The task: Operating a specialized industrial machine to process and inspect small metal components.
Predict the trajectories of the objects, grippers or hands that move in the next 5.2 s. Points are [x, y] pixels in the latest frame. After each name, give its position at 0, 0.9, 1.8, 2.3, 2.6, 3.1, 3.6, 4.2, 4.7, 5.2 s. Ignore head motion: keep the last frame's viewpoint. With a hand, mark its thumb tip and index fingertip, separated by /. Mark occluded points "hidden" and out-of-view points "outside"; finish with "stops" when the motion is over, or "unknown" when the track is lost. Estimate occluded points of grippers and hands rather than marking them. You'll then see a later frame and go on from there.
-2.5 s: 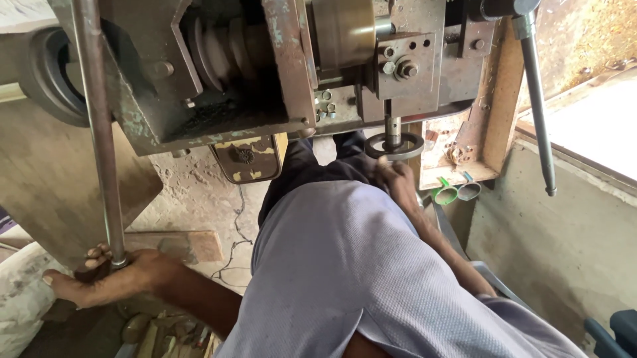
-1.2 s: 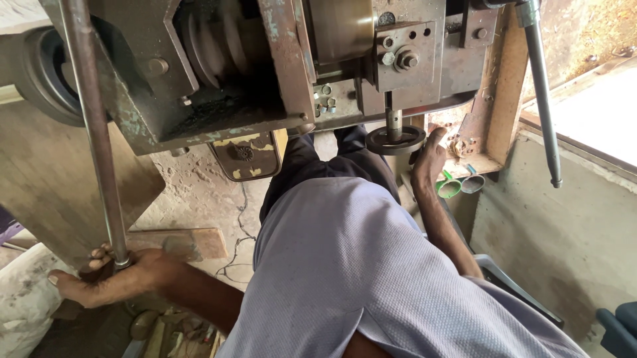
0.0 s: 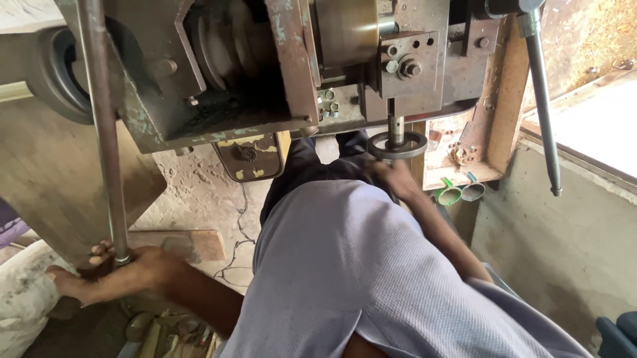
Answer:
left hand: [100, 261]/[58, 274] [121, 266]/[59, 276] [112, 247]/[62, 275] [122, 240]/[77, 279] [109, 240]/[56, 280] [113, 256]/[58, 276] [112, 244]/[61, 276] [117, 245]/[64, 278] [112, 250]/[65, 279] [117, 254]/[58, 279]
right hand: [376, 160]/[371, 163] [443, 141]/[419, 166] [396, 148]/[394, 149] [395, 148]/[388, 145] [379, 164]/[376, 164] [401, 153]/[391, 164] [446, 137]/[422, 162] [389, 148]/[381, 158] [376, 161]/[374, 166] [380, 164]/[379, 161]

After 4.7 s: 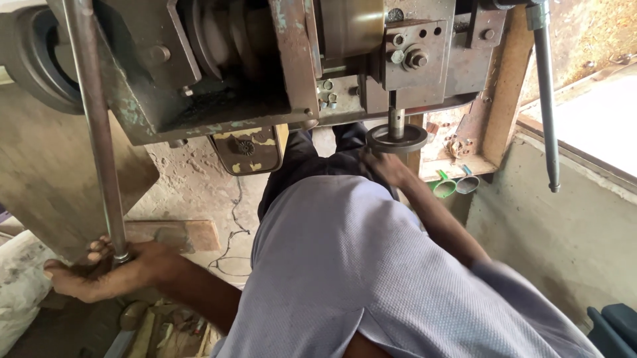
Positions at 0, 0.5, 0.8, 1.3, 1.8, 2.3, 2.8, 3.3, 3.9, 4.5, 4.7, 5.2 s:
left hand: [107, 244]/[59, 273] [113, 248]/[52, 273] [114, 247]/[51, 271] [107, 241]/[51, 273] [91, 249]/[52, 272] [110, 241]/[55, 269] [117, 234]/[69, 276] [118, 253]/[48, 280] [112, 264]/[48, 276] [99, 273]/[46, 271] [89, 247]/[47, 271] [92, 244]/[50, 273]
right hand: [376, 156]/[374, 161] [381, 159]/[380, 155] [381, 151]/[376, 151] [442, 138]/[412, 155] [449, 134]/[424, 158] [388, 143]/[385, 142] [394, 144]/[385, 141] [403, 150]/[402, 143] [443, 141]/[411, 153] [447, 135]/[421, 157] [424, 143]/[401, 158] [405, 154]/[393, 156]

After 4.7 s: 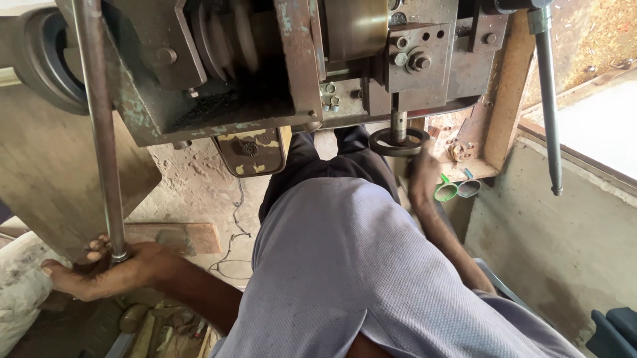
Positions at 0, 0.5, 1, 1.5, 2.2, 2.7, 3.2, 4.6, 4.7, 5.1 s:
right hand: [427, 143]/[404, 158] [408, 154]/[395, 157] [372, 154]/[375, 153] [386, 150]/[382, 160] [452, 133]/[430, 159] [408, 143]/[398, 156] [400, 156]/[390, 157] [452, 136]/[424, 156] [453, 136]/[427, 157] [453, 132]/[429, 158]

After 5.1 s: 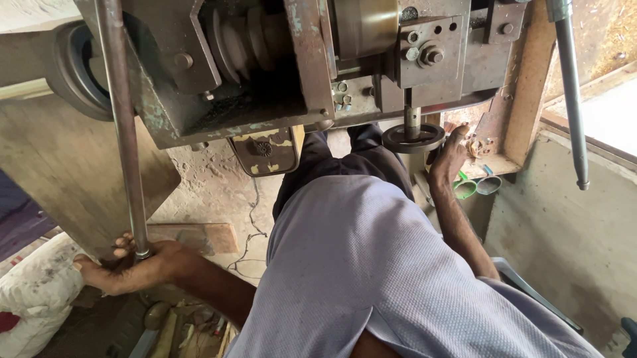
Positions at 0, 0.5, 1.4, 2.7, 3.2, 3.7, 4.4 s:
right hand: [467, 131]/[442, 157] [425, 143]/[418, 149] [422, 144]/[418, 137] [439, 137]/[421, 157] [427, 151]/[414, 163] [395, 146]/[393, 147] [446, 137]/[422, 151]

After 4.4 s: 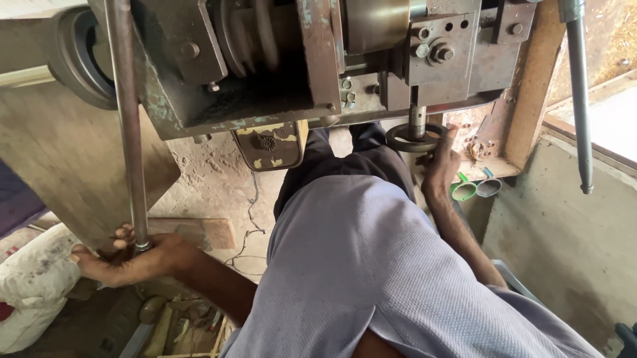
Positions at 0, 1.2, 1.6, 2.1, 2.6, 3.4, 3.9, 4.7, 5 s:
right hand: [448, 136]/[423, 150] [392, 145]/[392, 147] [405, 154]/[399, 158] [391, 159]/[392, 155] [409, 147]/[400, 156] [468, 131]/[436, 154] [409, 139]/[406, 144] [401, 158]/[396, 156] [393, 152]/[393, 151]

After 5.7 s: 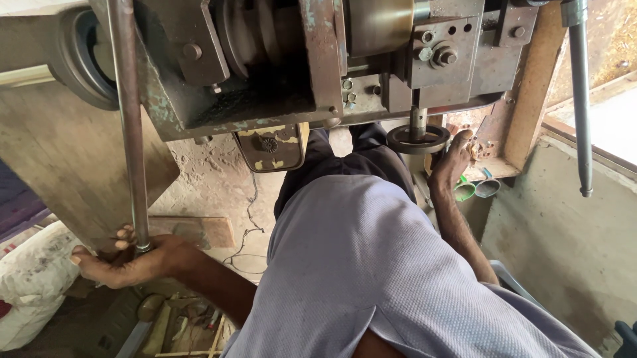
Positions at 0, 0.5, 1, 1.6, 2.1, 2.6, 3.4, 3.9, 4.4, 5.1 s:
long steel lever: [131, 123] [130, 112] [135, 110] [131, 107] [127, 110] [129, 110] [129, 109] [129, 113] [161, 120] [192, 117]
black handwheel: [418, 138] [419, 139] [420, 139] [418, 137] [418, 137] [420, 137] [419, 135] [415, 130] [412, 134] [469, 136]
left hand: [117, 236]/[82, 260] [124, 235]/[85, 262] [122, 239]/[83, 265] [116, 251]/[83, 252] [116, 249]/[80, 256] [111, 261]/[84, 251] [125, 237]/[89, 251] [138, 235]/[98, 253] [205, 213]/[182, 196] [237, 206]/[227, 201]
right hand: [473, 134]/[440, 150] [427, 140]/[414, 150] [416, 158]/[404, 164] [410, 156]/[403, 158] [435, 140]/[419, 155] [474, 132]/[446, 157] [418, 142]/[416, 141] [429, 141]/[420, 149] [433, 161]/[438, 150] [447, 156]/[438, 160]

